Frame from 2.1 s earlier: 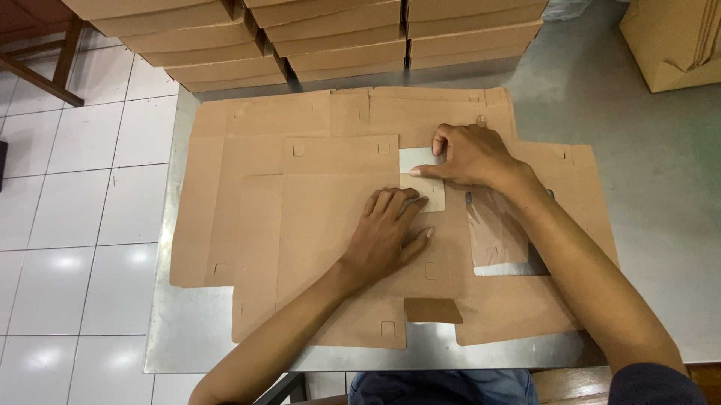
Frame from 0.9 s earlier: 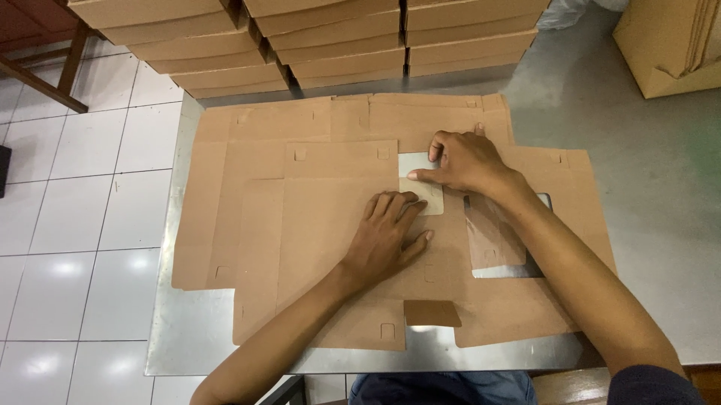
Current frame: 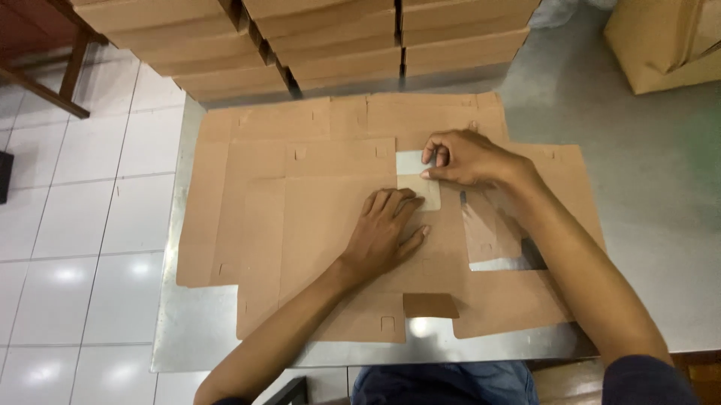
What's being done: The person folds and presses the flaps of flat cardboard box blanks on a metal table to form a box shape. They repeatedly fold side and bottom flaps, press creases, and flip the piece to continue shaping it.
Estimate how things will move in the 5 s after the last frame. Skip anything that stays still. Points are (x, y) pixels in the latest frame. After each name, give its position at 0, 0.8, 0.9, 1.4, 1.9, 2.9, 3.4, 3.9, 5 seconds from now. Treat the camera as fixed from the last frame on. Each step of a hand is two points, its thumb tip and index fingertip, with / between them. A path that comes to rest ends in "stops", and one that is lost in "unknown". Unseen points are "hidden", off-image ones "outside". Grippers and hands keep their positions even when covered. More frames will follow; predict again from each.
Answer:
flat cardboard box blank with window: (426, 245) (433, 243) (437, 241) (454, 225) (488, 214) (492, 216) (494, 201) stops
left hand: (421, 229)/(422, 202) (407, 225)/(409, 200) (402, 223)/(405, 199) (392, 211)/(390, 183) (390, 278)/(390, 192) (463, 303)/(472, 270) (466, 302)/(480, 252) (466, 302)/(478, 247) (470, 305)/(467, 239)
right hand: (430, 177)/(429, 165) (422, 191)/(422, 161) (422, 190)/(424, 158) (448, 173)/(464, 133) (486, 159)/(501, 121) (496, 164)/(494, 148) (522, 190)/(530, 144) (510, 259)/(538, 179) (465, 246)/(501, 185)

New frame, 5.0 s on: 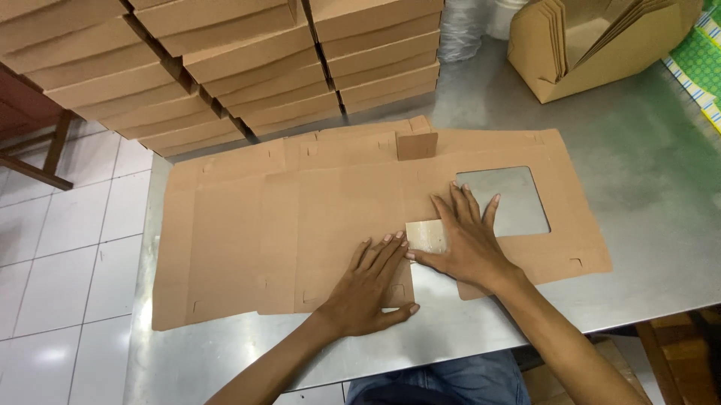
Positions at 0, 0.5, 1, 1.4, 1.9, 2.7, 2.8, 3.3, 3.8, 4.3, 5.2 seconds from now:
flat cardboard box blank with window: (424, 209) (432, 211) (453, 211) (451, 238) (413, 198) (413, 236) (413, 236) (412, 236) (411, 228) (412, 229) (423, 219)
left hand: (417, 307)/(406, 246) (400, 239)/(396, 210) (422, 192)/(425, 171) (398, 205)/(424, 199) (376, 255)/(408, 260) (390, 331)/(422, 319) (395, 334)/(430, 319) (344, 355)/(337, 310) (330, 336)/(327, 295) (313, 307)/(318, 296) (336, 251)/(342, 208)
right hand: (409, 253)/(434, 195) (432, 262)/(438, 253) (448, 252)/(444, 249) (416, 218)/(413, 223) (473, 89)/(475, 83) (422, 199)/(409, 184) (426, 204)/(412, 187) (430, 198)/(411, 184) (428, 187)/(410, 177) (428, 188)/(411, 178) (437, 183)/(423, 175)

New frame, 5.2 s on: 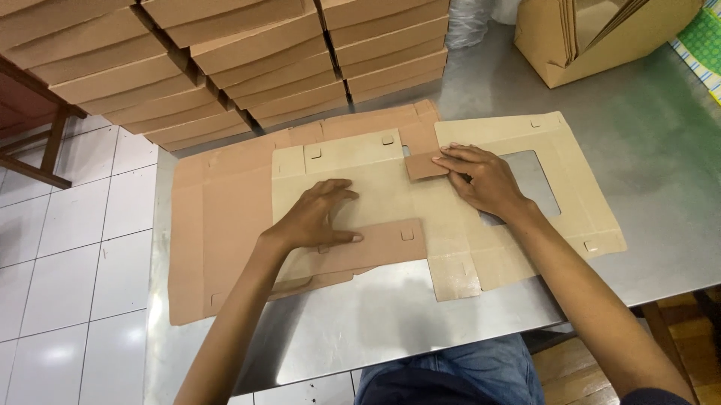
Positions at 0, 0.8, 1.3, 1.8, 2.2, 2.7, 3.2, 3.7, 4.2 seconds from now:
right hand: (449, 170)/(435, 163) (439, 179)/(430, 170) (428, 275)/(407, 251) (412, 284)/(390, 254) (379, 286)/(360, 260) (344, 296)/(328, 271) (396, 282)/(377, 252) (438, 269)/(421, 250) (414, 284)/(391, 261)

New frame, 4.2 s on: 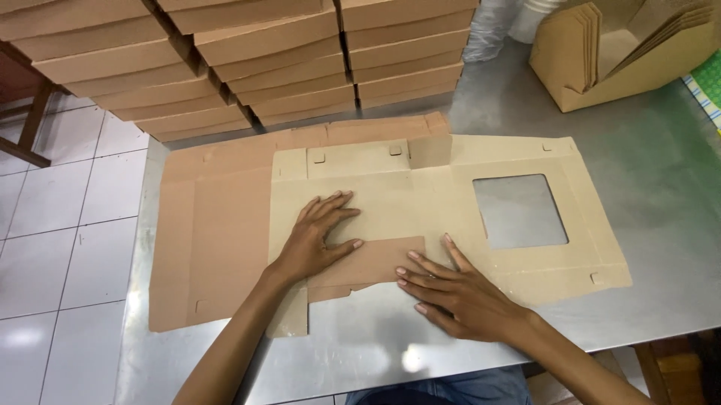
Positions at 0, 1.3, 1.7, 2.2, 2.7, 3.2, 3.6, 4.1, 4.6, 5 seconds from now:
flat cardboard box blank with window: (442, 216) (436, 218) (439, 218) (442, 217) (438, 211) (440, 219) (444, 231) (450, 253) stops
left hand: (360, 244)/(359, 212) (357, 242)/(356, 212) (358, 245)/(356, 213) (358, 245)/(358, 218) (353, 270)/(356, 261) (356, 314)/(376, 283) (338, 241)/(347, 225) (338, 231)/(336, 197) (338, 226)/(320, 188) (340, 226)/(321, 188)
right hand: (417, 307)/(395, 282) (337, 318)/(313, 290) (428, 313)/(410, 278) (373, 317)/(356, 296) (397, 194)/(395, 196) (401, 189)/(394, 172) (400, 202)/(389, 181) (402, 220)/(391, 202) (406, 201)/(399, 191) (401, 186)/(398, 181)

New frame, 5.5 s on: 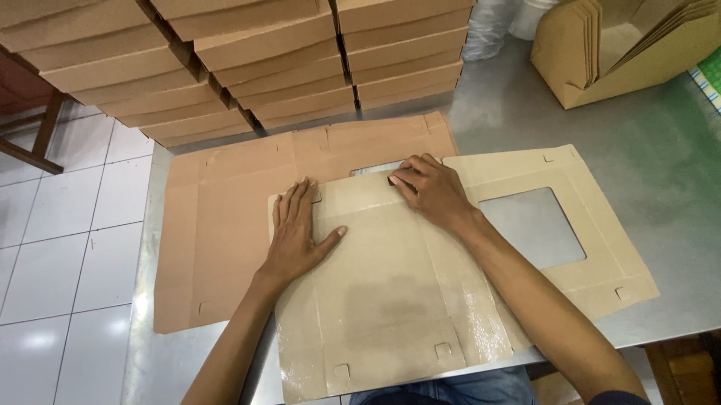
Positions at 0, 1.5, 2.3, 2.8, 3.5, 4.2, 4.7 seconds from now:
left hand: (346, 230)/(317, 184) (372, 271)/(360, 234) (377, 269)/(366, 239) (383, 265)/(357, 270) (376, 266)/(365, 234) (394, 293)/(366, 230) (392, 298)/(362, 240)
right hand: (395, 179)/(394, 178) (400, 232)/(395, 215) (346, 247)/(332, 220) (308, 241)/(292, 233) (422, 216)/(410, 196) (362, 225)/(344, 211) (301, 227)/(290, 223)

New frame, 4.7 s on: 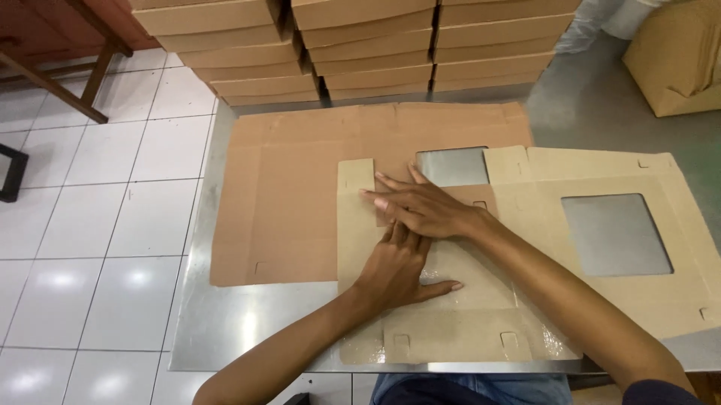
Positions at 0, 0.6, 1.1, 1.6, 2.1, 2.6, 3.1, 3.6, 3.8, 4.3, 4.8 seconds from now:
flat cardboard box blank with window: (520, 241) (528, 244) (537, 255) (535, 253) (557, 219) (579, 197) (548, 208) (559, 209) (558, 210) (548, 213) (541, 225)
left hand: (457, 286)/(430, 224) (455, 281)/(435, 218) (410, 218)/(417, 189) (387, 193)/(396, 184) (394, 212)/(401, 177) (450, 248)/(473, 259) (493, 337)/(513, 360) (470, 204)/(467, 156) (466, 218)/(475, 173) (467, 223)/(466, 191) (472, 229)/(470, 190)
right hand: (378, 202)/(360, 197) (476, 203)/(457, 183) (477, 360)/(468, 285) (482, 334)/(479, 330) (595, 240)/(570, 240) (509, 75)/(500, 69) (471, 132)/(464, 127) (482, 147)/(472, 151) (485, 175)/(473, 172) (507, 150)/(495, 150) (497, 159)/(515, 111)

